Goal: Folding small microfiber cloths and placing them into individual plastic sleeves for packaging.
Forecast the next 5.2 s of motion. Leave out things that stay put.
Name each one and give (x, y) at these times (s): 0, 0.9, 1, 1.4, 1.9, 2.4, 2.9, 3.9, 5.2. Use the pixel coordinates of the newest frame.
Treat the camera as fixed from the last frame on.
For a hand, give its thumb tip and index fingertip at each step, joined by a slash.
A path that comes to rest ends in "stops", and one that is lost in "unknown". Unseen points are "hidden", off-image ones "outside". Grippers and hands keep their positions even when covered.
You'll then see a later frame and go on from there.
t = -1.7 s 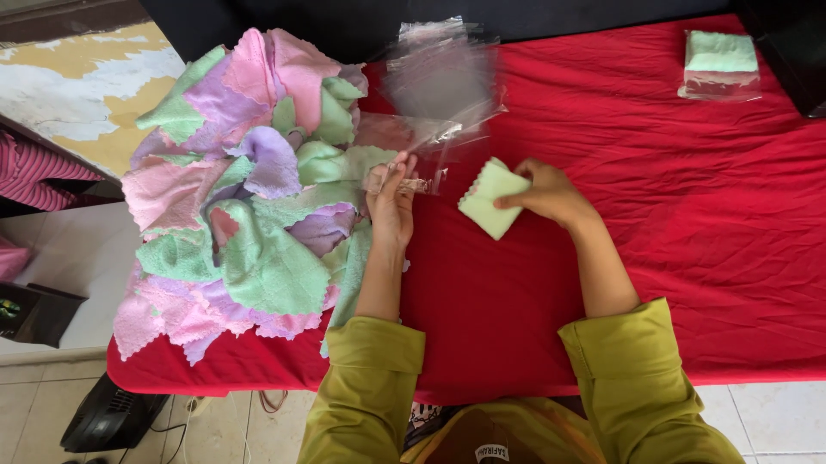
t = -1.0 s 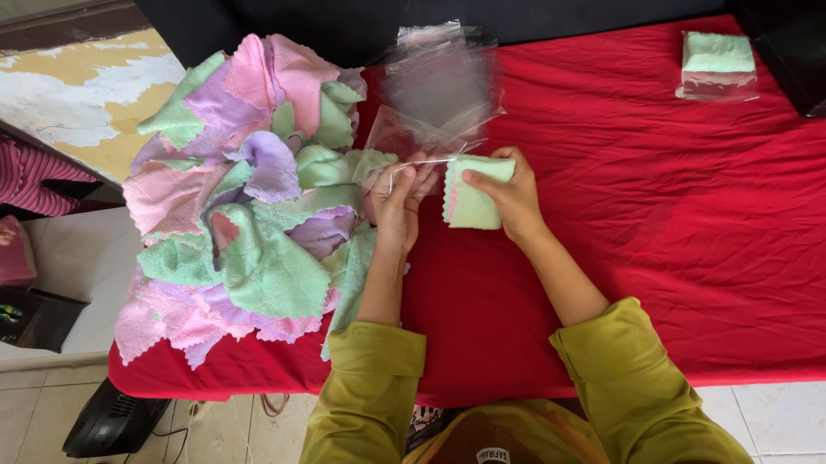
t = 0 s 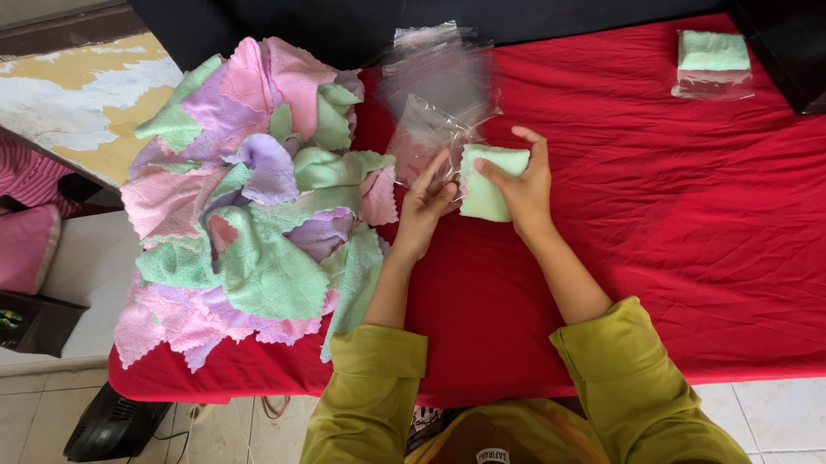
mint green folded cloth: (492, 182) (487, 171) (482, 176) (476, 177) (475, 174) (478, 174) (460, 186) (460, 181) (455, 165)
clear plastic sleeve: (430, 139) (427, 137) (424, 134) (412, 132) (403, 132) (407, 134) (392, 160) (400, 143) (414, 131)
left hand: (453, 185)/(443, 151) (450, 181)/(435, 145) (451, 180)/(436, 146) (445, 179)/(441, 151) (441, 181)/(449, 162) (446, 180)/(452, 163) (450, 190)/(449, 169) (432, 181)/(425, 148) (433, 172)/(452, 167)
right hand: (475, 165)/(515, 128) (463, 170)/(504, 134) (458, 165)/(481, 148) (482, 150)/(465, 152) (458, 181)/(463, 155) (454, 178)/(465, 154) (467, 167)/(447, 167) (472, 173)/(447, 176) (449, 186)/(467, 163)

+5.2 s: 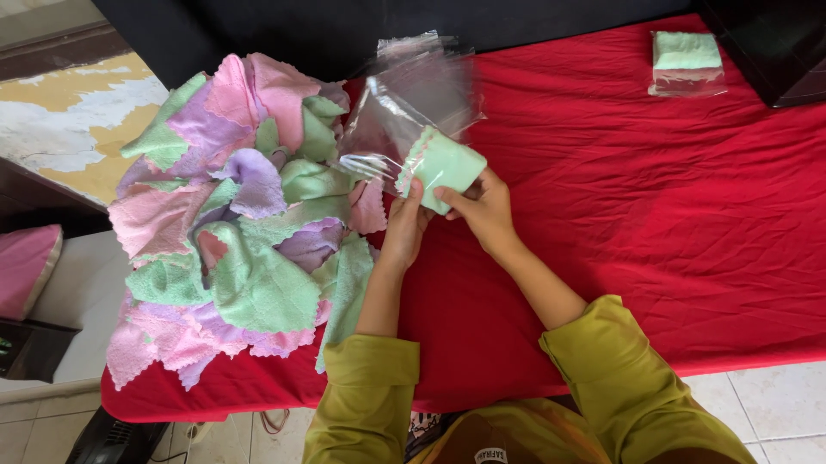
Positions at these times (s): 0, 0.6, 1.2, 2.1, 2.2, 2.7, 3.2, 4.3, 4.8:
mint green folded cloth: (441, 170) (428, 170) (423, 170) (415, 174) (421, 171) (405, 167) (660, 14) (682, 37) (682, 37)
clear plastic sleeve: (399, 138) (393, 140) (395, 145) (420, 179) (428, 176) (416, 167) (677, 21) (690, 39) (690, 39)
lavender and green cloth: (254, 183) (254, 183) (254, 183) (254, 183) (254, 183) (254, 183) (252, 181) (434, 231) (496, 220)
left hand: (419, 178)/(438, 172) (423, 182)/(428, 171) (428, 181)/(428, 169) (419, 186)/(420, 172) (430, 188)/(431, 171) (415, 186)/(395, 167) (282, 182)/(233, 185) (413, 186)/(414, 189) (474, 243)/(462, 218)
right hand: (435, 190)/(453, 167) (454, 183)/(431, 173) (446, 185)/(430, 174) (442, 188)/(431, 182) (448, 186)/(435, 179) (433, 191)/(434, 182) (662, 55)/(667, 60) (504, 187)/(505, 143) (505, 165)/(511, 158)

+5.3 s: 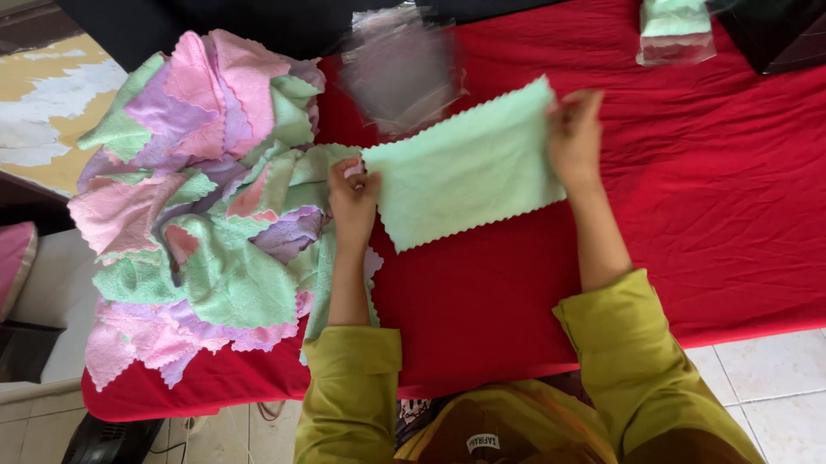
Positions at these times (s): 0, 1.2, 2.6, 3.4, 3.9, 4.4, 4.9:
lavender and green cloth: (465, 168) (477, 187) (450, 187) (443, 176) (442, 172) (444, 186) (446, 188)
left hand: (376, 177)/(359, 166) (445, 190)/(441, 164) (434, 184)/(434, 159) (427, 187)/(431, 187) (438, 188)/(431, 173) (438, 188)/(433, 169) (438, 189)/(438, 175)
right hand: (549, 113)/(564, 110) (448, 195)/(442, 162) (438, 234)/(441, 231) (474, 214)/(453, 180) (458, 161)/(469, 145) (419, 131)/(412, 111) (431, 131)/(427, 125)

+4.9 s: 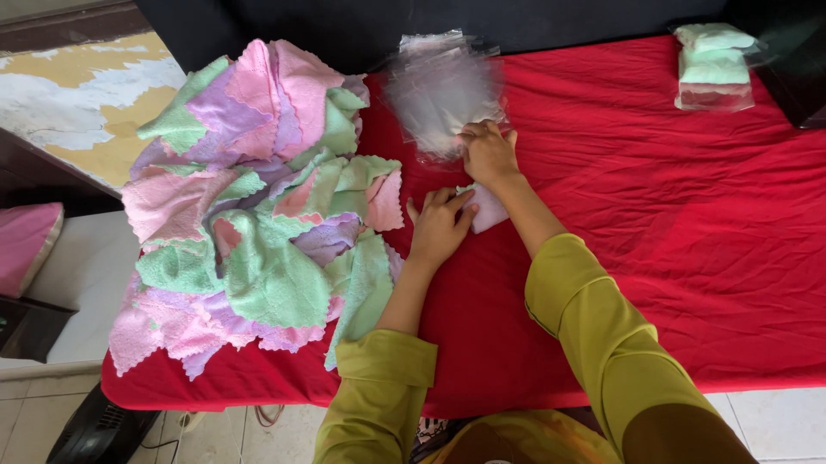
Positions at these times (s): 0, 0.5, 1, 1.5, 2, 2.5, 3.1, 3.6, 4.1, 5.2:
lavender and green cloth: (483, 208) (484, 208) (493, 200) (493, 200) (493, 200) (488, 198) (489, 196) (476, 206) (482, 204) (493, 182)
clear plastic sleeve: (443, 113) (448, 112) (454, 117) (493, 190) (508, 126) (386, 150) (383, 146) (400, 151) (421, 156) (435, 169)
left hand: (473, 208)/(473, 194) (474, 207)/(474, 193) (466, 194)/(451, 162) (476, 205)/(466, 183) (455, 183)/(419, 155) (403, 173)/(388, 165) (396, 172)/(382, 168) (422, 175)/(419, 172) (432, 179)/(432, 181) (462, 196)/(452, 165)
right hand: (465, 152)/(461, 145) (465, 151)/(457, 146) (494, 127)/(499, 113) (547, 154)/(524, 137) (506, 164)/(514, 149) (488, 187)/(506, 171) (485, 187)/(489, 173) (460, 192)/(483, 177) (464, 192)/(490, 173) (480, 193)/(521, 139)

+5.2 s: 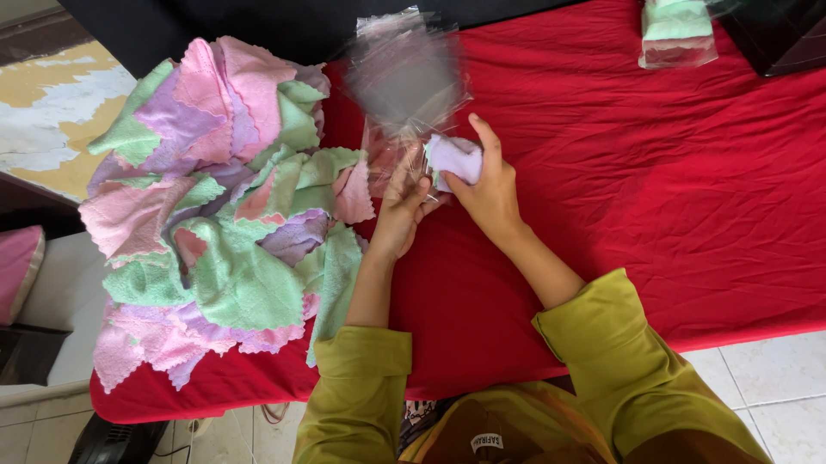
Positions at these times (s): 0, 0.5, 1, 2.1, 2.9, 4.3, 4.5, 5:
lavender and green cloth: (453, 162) (450, 170) (438, 163) (423, 160) (403, 168) (702, 67) stops
clear plastic sleeve: (398, 155) (381, 138) (367, 131) (383, 137) (395, 163) (694, 73) stops
pink and green cloth: (290, 184) (290, 184) (290, 184) (290, 184) (290, 184) (288, 178) (323, 178) (441, 233)
left hand: (426, 179)/(415, 148) (429, 182)/(408, 138) (421, 181)/(414, 153) (429, 175)/(419, 150) (389, 168)/(390, 152) (284, 185)/(271, 191) (349, 181)/(333, 175) (386, 188)/(350, 147)
right hand: (443, 175)/(476, 115) (451, 143)/(437, 149) (435, 176)/(434, 167) (430, 179)/(429, 160) (428, 186)/(413, 172) (573, 105)/(597, 95) (452, 188)/(463, 126) (492, 213)/(493, 196)

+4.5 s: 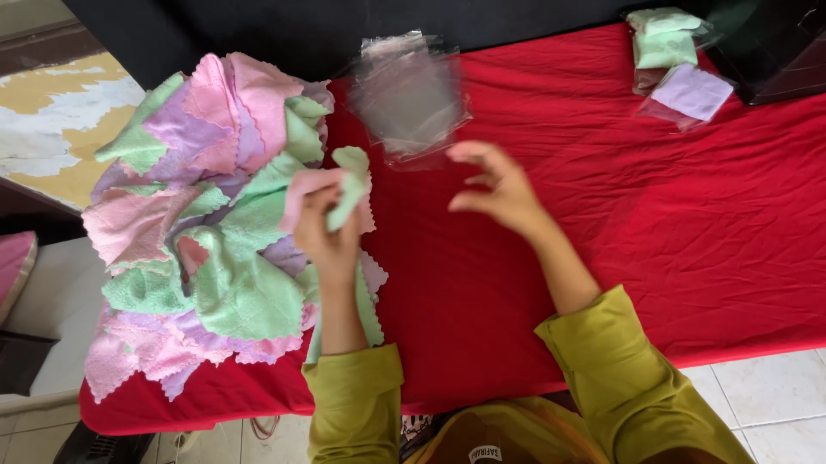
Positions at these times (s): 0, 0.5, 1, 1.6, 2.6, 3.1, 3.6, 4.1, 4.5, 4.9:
pink and green cloth: (329, 191) (442, 247) (461, 194) (466, 214) (486, 208) (490, 209) (462, 210) (456, 210) (459, 212) (454, 197)
left hand: (354, 194)/(338, 189) (390, 202)/(356, 162) (412, 215)/(400, 186) (406, 220)/(387, 188) (444, 208)/(442, 185) (484, 233)/(462, 190) (431, 192)/(438, 170) (435, 196)/(436, 184) (433, 230)/(447, 211) (437, 208)/(441, 199)
right hand: (454, 204)/(465, 145) (492, 229)/(493, 213) (518, 197)/(523, 159) (524, 182)/(517, 166) (455, 212)/(460, 178) (512, 197)/(545, 189) (469, 217)/(471, 204) (447, 254)/(448, 243) (467, 210)/(453, 206) (483, 234)/(463, 205)

